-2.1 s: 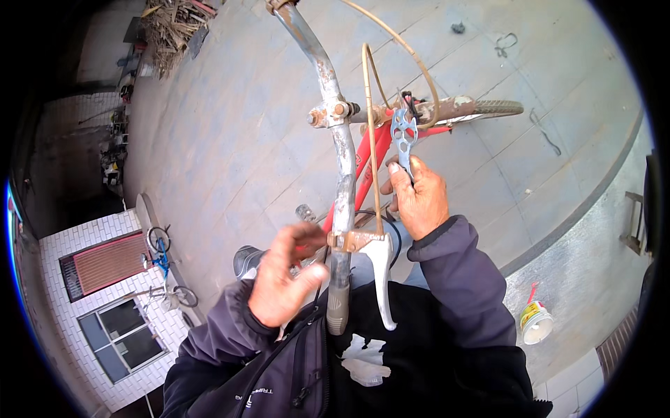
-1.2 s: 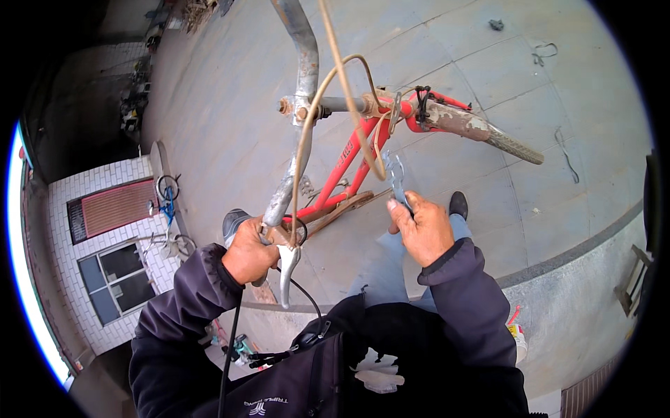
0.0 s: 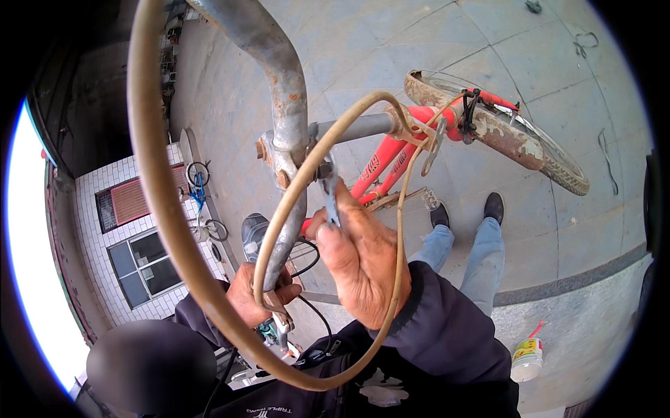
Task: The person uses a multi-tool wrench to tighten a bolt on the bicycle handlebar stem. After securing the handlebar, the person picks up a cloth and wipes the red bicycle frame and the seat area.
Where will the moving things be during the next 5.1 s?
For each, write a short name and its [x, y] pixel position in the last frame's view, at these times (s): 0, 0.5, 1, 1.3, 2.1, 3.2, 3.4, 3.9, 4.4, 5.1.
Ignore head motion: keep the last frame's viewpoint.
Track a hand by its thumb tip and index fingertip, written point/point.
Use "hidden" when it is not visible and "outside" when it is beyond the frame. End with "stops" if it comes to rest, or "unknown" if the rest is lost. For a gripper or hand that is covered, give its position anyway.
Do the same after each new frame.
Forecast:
silver multi-hole wrench: [330, 193] [348, 185] [343, 189] [349, 177] [360, 193] [367, 209] [358, 204] [367, 199] [377, 192] [358, 174]
red bicycle with rusty handlebar: [379, 167] [383, 163] [348, 209] [349, 215] [338, 217] [329, 216] [323, 212] [316, 202] [314, 200] [313, 209]
left hand: [296, 292]/[285, 291] [295, 289]/[286, 287] [306, 326]/[311, 314] [312, 338]/[319, 324] [316, 340]/[321, 317] [318, 338]/[327, 325] [320, 339]/[327, 326] [328, 344]/[334, 330] [329, 344]/[335, 330] [319, 338]/[330, 326]
right hand: [324, 228]/[326, 172] [366, 194]/[338, 164] [359, 176]/[327, 199] [366, 185]/[334, 181] [385, 195]/[341, 181] [386, 191]/[340, 206] [371, 199]/[339, 204] [372, 197]/[352, 196] [397, 196]/[360, 192] [343, 206]/[351, 197]

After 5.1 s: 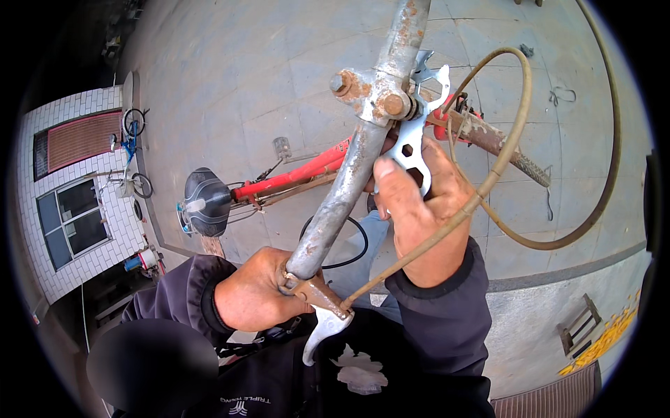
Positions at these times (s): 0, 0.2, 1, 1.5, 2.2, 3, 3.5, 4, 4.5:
silver multi-hole wrench: [412, 134] [422, 137] [424, 137] [421, 136] [414, 129] [412, 124] [433, 119] [415, 126] [407, 125]
red bicycle with rusty handlebar: [337, 159] [338, 157] [337, 151] [336, 151] [328, 153] [291, 177] [287, 211] [323, 197] [353, 182]
left hand: [316, 307]/[326, 293] [317, 308]/[326, 293] [322, 312]/[323, 299] [323, 311]/[325, 300] [329, 312]/[337, 302] [335, 302]/[349, 288] [327, 307]/[321, 282] [328, 269]/[310, 204] [319, 256]/[323, 183]
right hand: [392, 160]/[393, 153] [409, 168]/[401, 150] [406, 176]/[415, 138] [399, 178]/[412, 136] [388, 173]/[408, 126] [403, 160]/[404, 131] [424, 155]/[418, 126] [393, 172]/[395, 138] [389, 171]/[393, 130]

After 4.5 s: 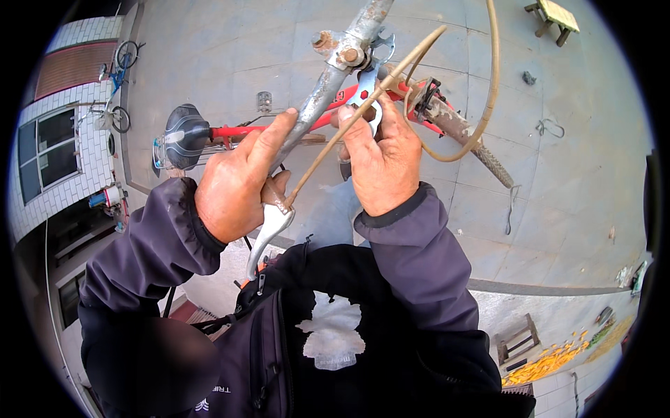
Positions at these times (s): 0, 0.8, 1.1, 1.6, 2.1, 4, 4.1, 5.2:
silver multi-hole wrench: [367, 86] [368, 85] [371, 84] [372, 84] [367, 84] [376, 78] [380, 79] [368, 80]
red bicycle with rusty handlebar: [314, 119] [326, 98] [327, 96] [320, 94] [307, 99] [273, 140] [275, 138] [296, 118]
left hand: [275, 177]/[290, 112] [268, 176]/[280, 121] [268, 175]/[289, 112] [269, 177]/[290, 113] [272, 180]/[290, 113] [222, 234]/[232, 232] [226, 226]/[235, 224] [245, 215]/[235, 208]
right hand: [344, 114]/[357, 89] [355, 115]/[351, 100] [366, 107]/[358, 98] [360, 107]/[367, 83] [349, 107]/[341, 108] [360, 86]/[359, 88] [360, 88]/[360, 90] [343, 96]/[343, 95]

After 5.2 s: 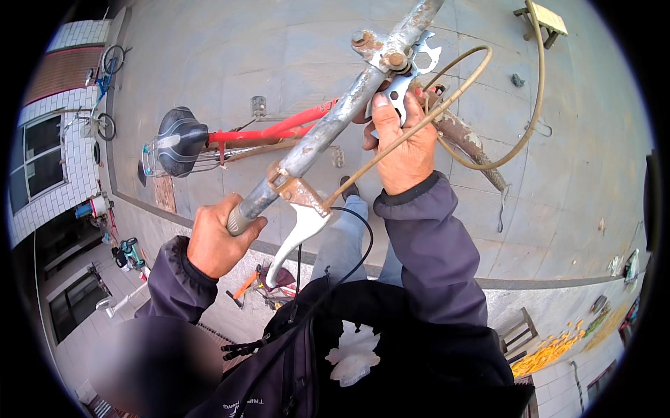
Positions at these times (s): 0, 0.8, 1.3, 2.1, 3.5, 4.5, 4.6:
silver multi-hole wrench: [401, 84] [410, 91] [407, 85] [404, 77] [429, 70] [407, 88] [406, 87]
red bicycle with rusty handlebar: [314, 119] [318, 115] [318, 113] [315, 112] [324, 117] [330, 130] [329, 131]
right hand: [378, 98]/[372, 97] [404, 97]/[387, 107] [383, 107]/[383, 111] [373, 94]/[367, 93] [446, 86]/[407, 88] [388, 115]/[392, 97] [386, 113]/[391, 94]

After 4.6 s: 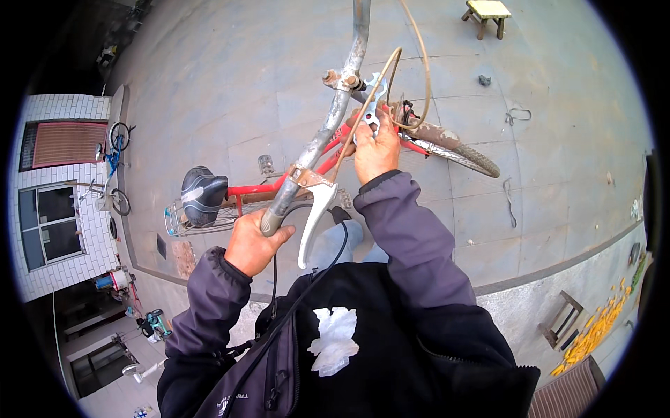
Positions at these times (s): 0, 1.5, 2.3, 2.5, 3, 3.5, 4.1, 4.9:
red bicycle with rusty handlebar: [327, 148] [316, 143] [315, 139] [313, 138] [314, 144] [309, 150] [310, 153] [331, 144]
left hand: [291, 231]/[282, 226] [293, 236]/[281, 237] [295, 236]/[280, 237] [295, 237]/[281, 236] [294, 237]/[279, 236] [298, 238]/[282, 235] [296, 239]/[283, 238] [294, 236]/[277, 240]
right hand: [364, 124]/[364, 111] [366, 108]/[376, 99] [358, 119]/[359, 114] [365, 118]/[365, 116] [365, 123]/[365, 117] [358, 117]/[359, 112] [357, 118]/[359, 108] [366, 123]/[361, 119]

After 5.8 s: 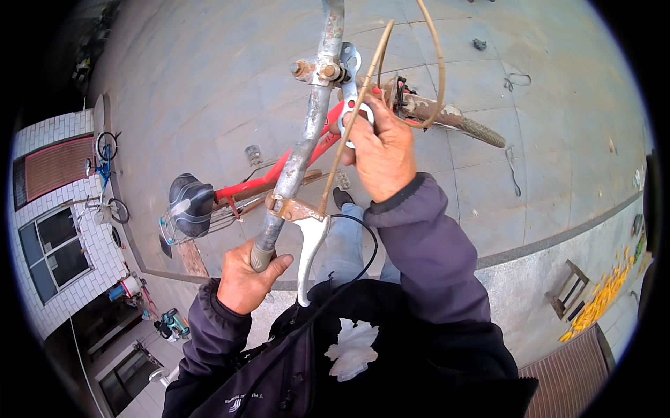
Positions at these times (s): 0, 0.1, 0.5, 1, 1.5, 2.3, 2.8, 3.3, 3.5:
red bicycle with rusty handlebar: [304, 155] [303, 155] [299, 150] [296, 147] [291, 144] [292, 146] [295, 146] [297, 147] [295, 155]
right hand: [350, 116]/[348, 96] [354, 114]/[352, 95] [357, 100]/[362, 85] [343, 115]/[354, 89] [356, 108]/[362, 89] [366, 107]/[360, 97] [345, 118]/[359, 94] [335, 112]/[338, 103] [340, 117]/[340, 110]

